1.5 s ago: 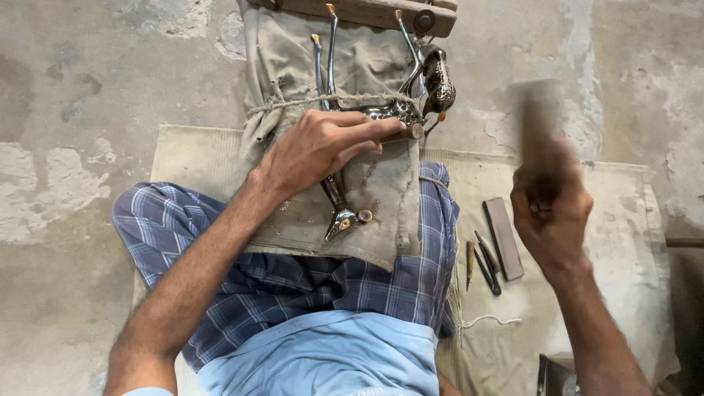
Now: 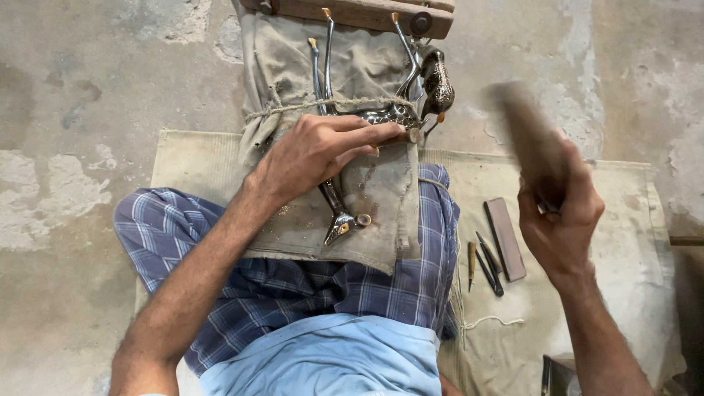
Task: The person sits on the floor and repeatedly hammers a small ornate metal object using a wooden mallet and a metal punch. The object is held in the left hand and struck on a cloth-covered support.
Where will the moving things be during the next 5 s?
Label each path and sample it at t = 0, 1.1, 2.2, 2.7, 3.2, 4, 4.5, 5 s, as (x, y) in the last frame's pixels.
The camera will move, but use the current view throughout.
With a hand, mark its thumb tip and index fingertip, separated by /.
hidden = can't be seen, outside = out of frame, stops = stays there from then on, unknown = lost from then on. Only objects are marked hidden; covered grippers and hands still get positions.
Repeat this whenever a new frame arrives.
wooden mallet stick: (536, 148) (542, 182) (513, 136) (548, 129) (532, 144) (550, 136) (553, 138) (539, 145)
metal punch: (404, 136) (406, 113) (425, 119) stops
left hand: (375, 156)/(402, 128) (389, 142)/(406, 97) (406, 142)/(425, 104) stops
right hand: (532, 179)/(562, 138) (474, 234)/(501, 195) (496, 204)/(531, 155) (551, 183)/(587, 124) (543, 186)/(564, 131) (558, 173)/(591, 129) (560, 175)/(595, 124) (554, 179)/(564, 137)

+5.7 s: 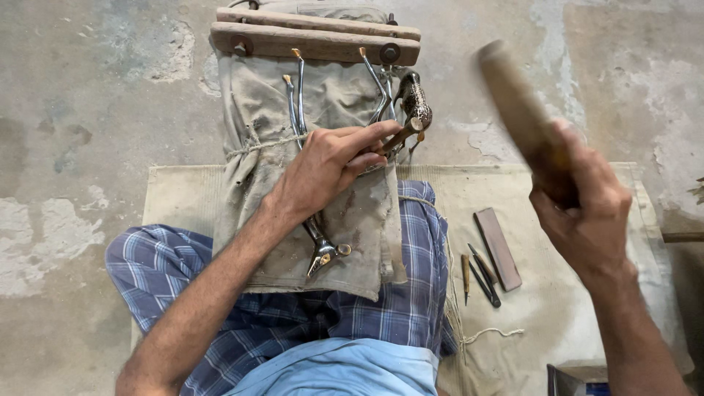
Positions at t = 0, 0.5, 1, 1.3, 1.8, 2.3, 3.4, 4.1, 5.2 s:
wooden mallet stick: (532, 130) (517, 158) (515, 158) (519, 148) (525, 147) (526, 153) (529, 146) (530, 123) (524, 149)
right hand: (542, 179)/(565, 130) (536, 184)/(534, 140) (541, 182)/(528, 134) (542, 171)/(546, 126) (549, 168)/(544, 128) (550, 181)/(535, 129) (551, 177)/(540, 130) (538, 184)/(552, 120) (542, 168)/(535, 125)

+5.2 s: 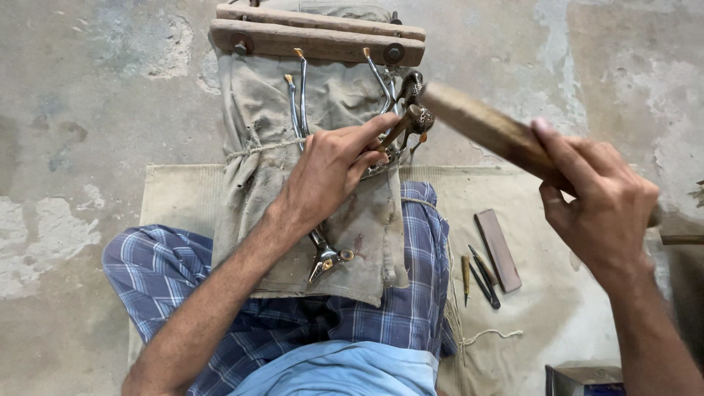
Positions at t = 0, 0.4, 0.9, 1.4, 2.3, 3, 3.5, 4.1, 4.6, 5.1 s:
wooden mallet stick: (528, 150) (522, 152) (547, 106) (548, 102) (517, 160) (508, 168) (506, 176) (553, 111) (510, 157) (560, 125)
metal punch: (399, 126) (396, 124) (397, 122) (399, 124) (391, 122) (415, 110) (420, 112) (427, 118) (428, 124) (435, 128)
left hand: (381, 158)/(396, 116) (380, 155)/(394, 115) (379, 154)/(393, 115) (378, 154)/(396, 112) (378, 145)/(391, 106) (406, 141)/(413, 98) (407, 144)/(418, 102) (400, 142)/(425, 109) (404, 149)/(427, 116) (409, 154)/(435, 115)
right hand: (545, 169)/(541, 126) (544, 182)/(532, 129) (541, 171)/(564, 118) (545, 169)/(575, 109) (532, 191)/(527, 133) (518, 194)/(503, 144) (516, 197)/(497, 156) (540, 173)/(570, 116) (525, 201)/(531, 147) (537, 189)/(580, 140)

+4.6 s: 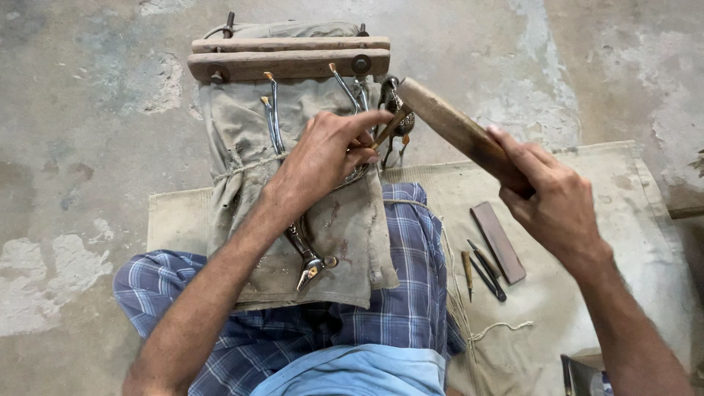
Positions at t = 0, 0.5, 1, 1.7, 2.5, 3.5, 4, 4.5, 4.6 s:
wooden mallet stick: (481, 146) (519, 110) (513, 144) (508, 141) (468, 163) (492, 82) (500, 78) (510, 66) (496, 80)
metal punch: (392, 125) (397, 129) (401, 134) (397, 132) (370, 116) (376, 112) stops
left hand: (373, 151)/(390, 118) (377, 156)/(396, 116) (374, 159)/(398, 126) (377, 157)/(397, 118) (366, 142)/(366, 104) (375, 146)/(373, 104) stops
right hand: (503, 187)/(498, 134) (508, 175)/(539, 122) (495, 196)/(517, 155) (504, 193)/(530, 148) (482, 209)/(488, 158) (515, 137)/(515, 66) (523, 137)/(516, 71) (518, 122)/(537, 51) (528, 130)/(523, 71)

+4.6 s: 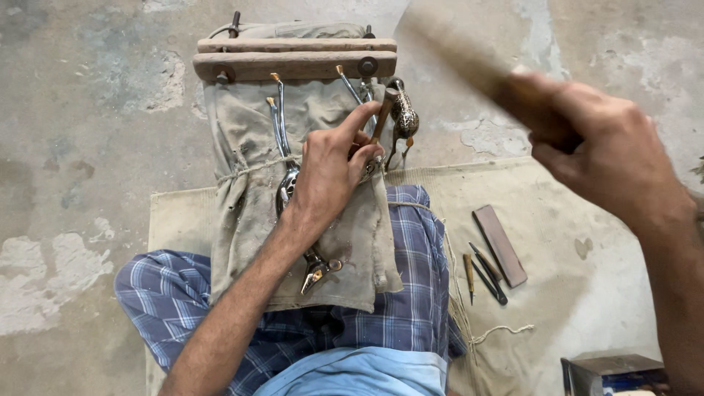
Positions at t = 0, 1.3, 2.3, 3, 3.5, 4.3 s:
wooden mallet stick: (506, 86) (513, 79) (516, 110) (516, 122) (506, 126) (537, 98)
right hand: (537, 138)/(534, 78) (531, 134)/(525, 81) (548, 140)/(525, 86) (536, 146)/(520, 95) (532, 156)/(528, 101) (527, 140)/(546, 82)

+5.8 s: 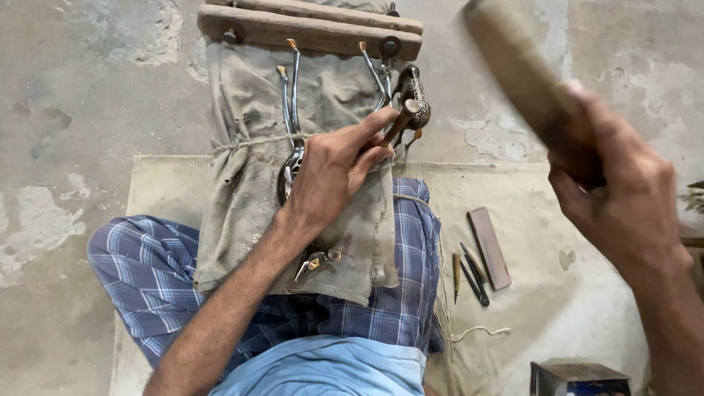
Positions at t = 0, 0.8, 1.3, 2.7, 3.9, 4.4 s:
wooden mallet stick: (544, 99) (531, 127) (530, 125) (584, 93) (538, 127) (536, 131)
metal punch: (399, 122) (392, 127) (391, 128) (386, 131) stops
right hand: (559, 158)/(570, 92) (570, 145)/(558, 98) (570, 147)/(542, 97) (578, 141)/(606, 69) (587, 150)/(577, 89) (599, 149)/(561, 102)

